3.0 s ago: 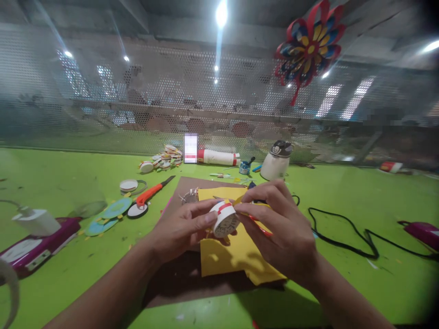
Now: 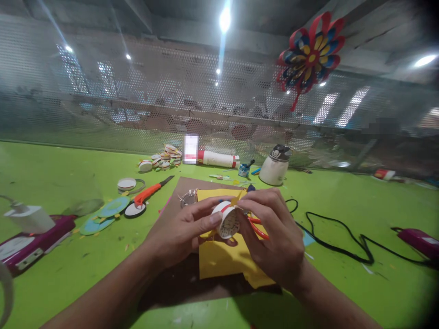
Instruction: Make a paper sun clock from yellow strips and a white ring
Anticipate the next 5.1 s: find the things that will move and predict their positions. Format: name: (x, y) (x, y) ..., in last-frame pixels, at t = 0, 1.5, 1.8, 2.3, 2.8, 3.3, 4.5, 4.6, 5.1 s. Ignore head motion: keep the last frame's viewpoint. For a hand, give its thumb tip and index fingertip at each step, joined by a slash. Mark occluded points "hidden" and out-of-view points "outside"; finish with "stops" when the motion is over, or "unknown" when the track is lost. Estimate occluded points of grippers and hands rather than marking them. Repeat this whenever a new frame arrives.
white paper clock with yellow rays: (226, 220) (227, 221) (230, 227) (228, 225) (225, 227) (221, 230) stops
left hand: (220, 217)/(233, 198) (215, 209)/(229, 203) (223, 215)/(238, 209) (221, 215)/(232, 207) (223, 218)/(233, 207) (224, 217)/(234, 213) (227, 220)/(230, 231) (226, 220)/(228, 233) (226, 222)/(231, 232)
right hand: (241, 216)/(236, 206) (237, 224)/(228, 210) (240, 225)/(233, 206) (239, 221)/(234, 218) (238, 225)/(229, 222) (235, 233)/(225, 225) (235, 234)/(224, 230) stops

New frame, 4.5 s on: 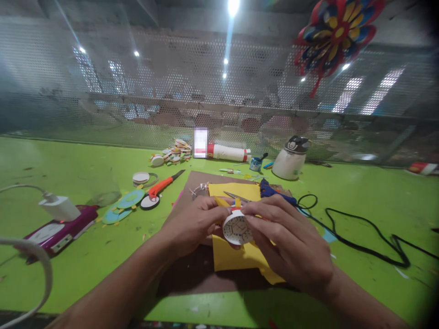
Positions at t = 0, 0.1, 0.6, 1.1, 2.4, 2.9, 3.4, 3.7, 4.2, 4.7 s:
white paper clock with yellow rays: (237, 227) (237, 227) (237, 227) (238, 224) (246, 218) (252, 215) (244, 205) (244, 207) (246, 199) (244, 193)
left hand: (244, 215)/(247, 225) (243, 215)/(245, 228) (242, 216)/(249, 227) (235, 213)/(252, 210) (241, 222)/(252, 197) (245, 224)/(253, 200) (234, 206)/(240, 196) (232, 210)/(236, 196) (234, 204)/(238, 197) (243, 208)/(241, 195)
right hand: (253, 229)/(242, 225) (253, 230)/(244, 225) (255, 229)/(244, 223) (254, 227)/(243, 223) (255, 216)/(248, 207) (261, 224)/(257, 206) (254, 224)/(251, 199) (258, 221)/(255, 205) (261, 205)/(248, 199) (254, 196)/(243, 194)

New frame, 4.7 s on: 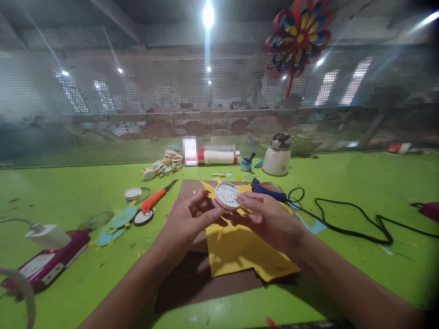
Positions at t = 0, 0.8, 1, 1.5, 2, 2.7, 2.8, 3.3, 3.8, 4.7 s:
white paper clock with yellow rays: (228, 196) (226, 197) (226, 198) (228, 200) (225, 211) (228, 213) (229, 218) (228, 224) stops
left hand: (227, 211)/(226, 198) (226, 207)/(229, 199) (220, 200)/(227, 196) (221, 210)/(224, 195) (222, 209)/(225, 211) (226, 211)/(233, 212) (223, 206)/(231, 212) (225, 209)/(223, 212) (218, 203)/(218, 209) (225, 209)/(224, 209)
right hand: (238, 198)/(227, 197) (235, 197)/(226, 196) (235, 198)/(225, 197) (236, 201)/(228, 193) (232, 206)/(227, 200) (232, 205)/(232, 186) (231, 208)/(230, 192) (229, 214)/(226, 198) (228, 212)/(226, 199) (229, 212)/(226, 195)

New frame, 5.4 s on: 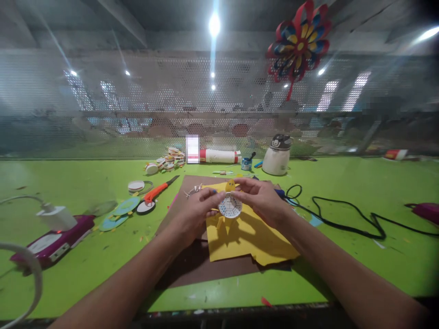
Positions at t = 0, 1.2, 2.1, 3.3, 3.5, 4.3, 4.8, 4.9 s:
left hand: (224, 192)/(226, 197) (230, 201)/(224, 193) (226, 199)/(230, 194) (226, 209)/(228, 199) (225, 209)/(228, 199) (232, 209)/(232, 200) (233, 205)/(230, 196) (229, 201)/(227, 194)
right hand: (232, 195)/(230, 183) (231, 189)/(239, 194) (233, 186)/(235, 190) (236, 191)/(233, 198) (236, 192)/(234, 198) (239, 191)/(238, 199) (247, 173)/(235, 185) (243, 176)/(232, 189)

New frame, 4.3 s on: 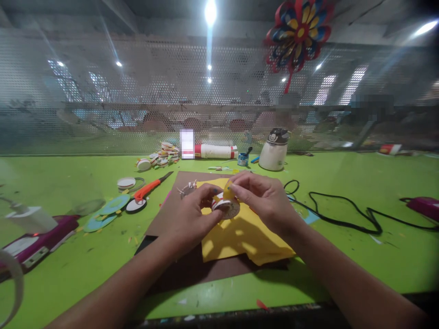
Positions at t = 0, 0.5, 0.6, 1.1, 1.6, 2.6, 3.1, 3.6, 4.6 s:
white paper clock with yellow rays: (226, 207) (222, 204) (219, 201) (208, 192) (206, 190) (204, 188) (205, 189) (207, 190) (227, 213)
left hand: (226, 207)/(226, 197) (227, 203)/(224, 193) (222, 199)/(221, 191) (214, 188)/(211, 183) (210, 186)/(207, 182) (209, 185)/(206, 181) (209, 187)/(207, 182) (210, 187)/(210, 184) (237, 212)/(232, 205)
right hand: (233, 188)/(232, 196) (242, 168)/(229, 181) (238, 172)/(226, 185) (226, 183)/(222, 195) (208, 210)/(214, 220) (207, 212)/(213, 221) (210, 210)/(216, 221) (223, 213)/(216, 208) (231, 184)/(234, 190)

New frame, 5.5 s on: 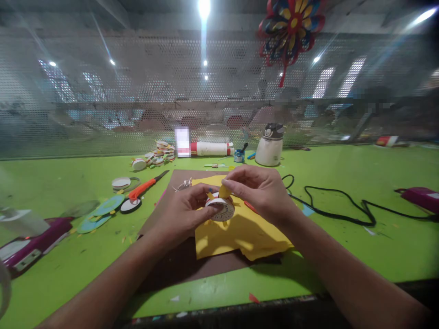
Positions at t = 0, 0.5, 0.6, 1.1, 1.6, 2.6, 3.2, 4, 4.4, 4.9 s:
white paper clock with yellow rays: (219, 207) (217, 201) (216, 201) (214, 199) (217, 196) (219, 192) stops
left hand: (225, 207)/(223, 195) (220, 207)/(218, 193) (219, 206)/(218, 193) (214, 201)/(215, 189) (212, 201)/(218, 187) (215, 203)/(220, 188) (215, 201)/(216, 188) (214, 204)/(216, 193) (215, 205)/(217, 197) (215, 208)/(215, 198)
right hand: (225, 185)/(226, 187) (231, 193)/(220, 167) (231, 204)/(218, 171) (224, 196)/(224, 195) (229, 194)/(228, 193) (230, 197)/(226, 192) (229, 194)/(224, 189) (229, 194)/(221, 186) (230, 194)/(222, 185) (231, 192)/(222, 182)

